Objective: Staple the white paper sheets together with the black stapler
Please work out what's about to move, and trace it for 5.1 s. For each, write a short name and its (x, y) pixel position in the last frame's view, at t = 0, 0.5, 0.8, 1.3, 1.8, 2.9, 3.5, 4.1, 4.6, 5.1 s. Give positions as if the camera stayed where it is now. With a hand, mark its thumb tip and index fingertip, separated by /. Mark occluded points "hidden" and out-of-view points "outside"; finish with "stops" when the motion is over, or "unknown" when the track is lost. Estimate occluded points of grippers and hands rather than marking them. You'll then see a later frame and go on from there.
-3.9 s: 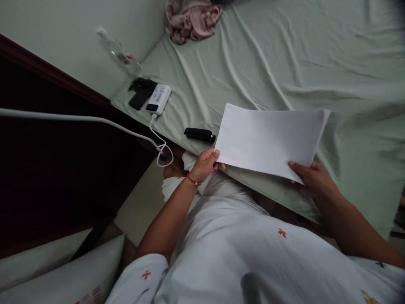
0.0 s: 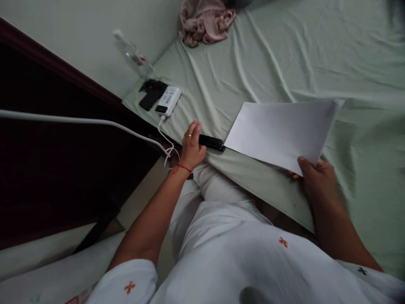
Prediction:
stack of white paper sheets: (280, 134) (292, 139) (301, 142) (265, 148) (263, 154) (274, 148) (275, 148) (276, 149) (272, 151) (272, 152)
left hand: (200, 146)/(201, 122) (201, 173)/(213, 158) (201, 176)/(213, 158) (194, 160)/(211, 162) (223, 169)/(223, 167) (226, 176)/(220, 181) (225, 175)/(220, 183) (226, 178)/(218, 176) (222, 171)/(217, 178) (220, 169)/(215, 178)

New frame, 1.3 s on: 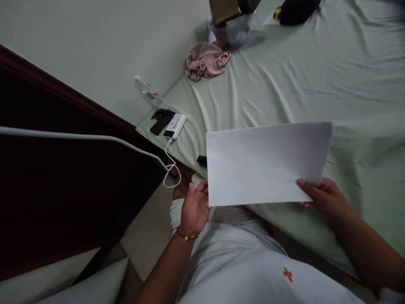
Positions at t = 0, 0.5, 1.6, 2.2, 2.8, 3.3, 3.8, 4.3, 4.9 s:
stack of white paper sheets: (266, 165) (263, 170) (274, 165) (275, 165) (276, 165) (272, 168) (273, 168) (271, 172) (274, 168)
left hand: (197, 180)/(213, 180) (225, 187)/(225, 185) (229, 194)/(223, 200) (227, 193)/(223, 201) (229, 196)/(221, 194) (225, 189)/(220, 196) (222, 188)/(218, 197) (225, 187)/(219, 196) (230, 183)/(231, 183)
right hand: (294, 181)/(302, 196) (297, 175)/(299, 179) unknown

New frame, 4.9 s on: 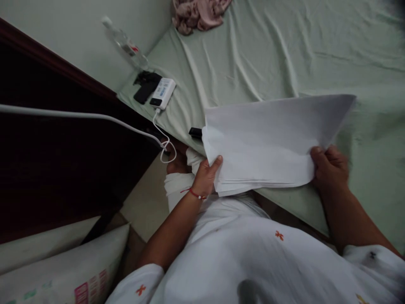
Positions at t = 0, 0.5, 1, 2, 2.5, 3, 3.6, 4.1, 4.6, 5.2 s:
stack of white paper sheets: (271, 144) (304, 126) (304, 122) (303, 129) (300, 121) (294, 128) (287, 135) (281, 142) (260, 147) (268, 147)
left hand: (224, 157)/(225, 159) (240, 142)/(234, 124) (245, 132)/(244, 134) (247, 145)/(243, 133) (243, 134)/(245, 133) unknown

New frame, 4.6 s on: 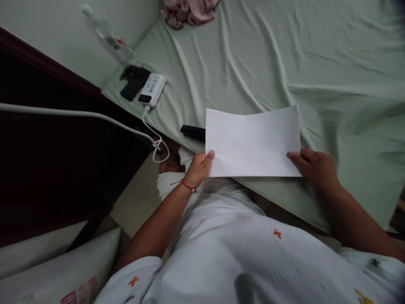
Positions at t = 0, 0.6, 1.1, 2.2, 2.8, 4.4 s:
stack of white paper sheets: (253, 144) (261, 144) (269, 142) (274, 133) (272, 129) hidden
right hand: (286, 154)/(302, 168) (285, 169)/(294, 175) (287, 166)/(296, 173) (288, 163)/(300, 166) (282, 158)/(291, 161) unknown

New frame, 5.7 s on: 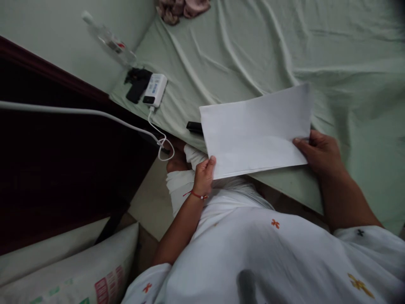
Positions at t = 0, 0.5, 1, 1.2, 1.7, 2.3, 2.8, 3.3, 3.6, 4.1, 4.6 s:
stack of white paper sheets: (256, 133) (264, 125) (265, 126) (265, 125) (260, 133) (260, 134) (259, 136) (287, 104) (298, 121) (301, 116) (296, 112)
right hand: (292, 142)/(291, 140) (296, 138)/(297, 134) (296, 137)/(297, 133) (297, 137)/(298, 132) (294, 141)/(292, 136) (294, 141)/(292, 137) (295, 145)/(295, 140) (318, 140)/(329, 139) (317, 136)/(339, 124) (313, 129)/(330, 120) (306, 130)/(321, 118)

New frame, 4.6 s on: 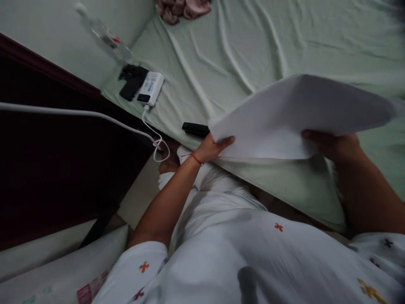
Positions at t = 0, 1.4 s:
stack of white paper sheets: (291, 117) (260, 129)
right hand: (300, 135)/(315, 124) (293, 141)/(297, 146)

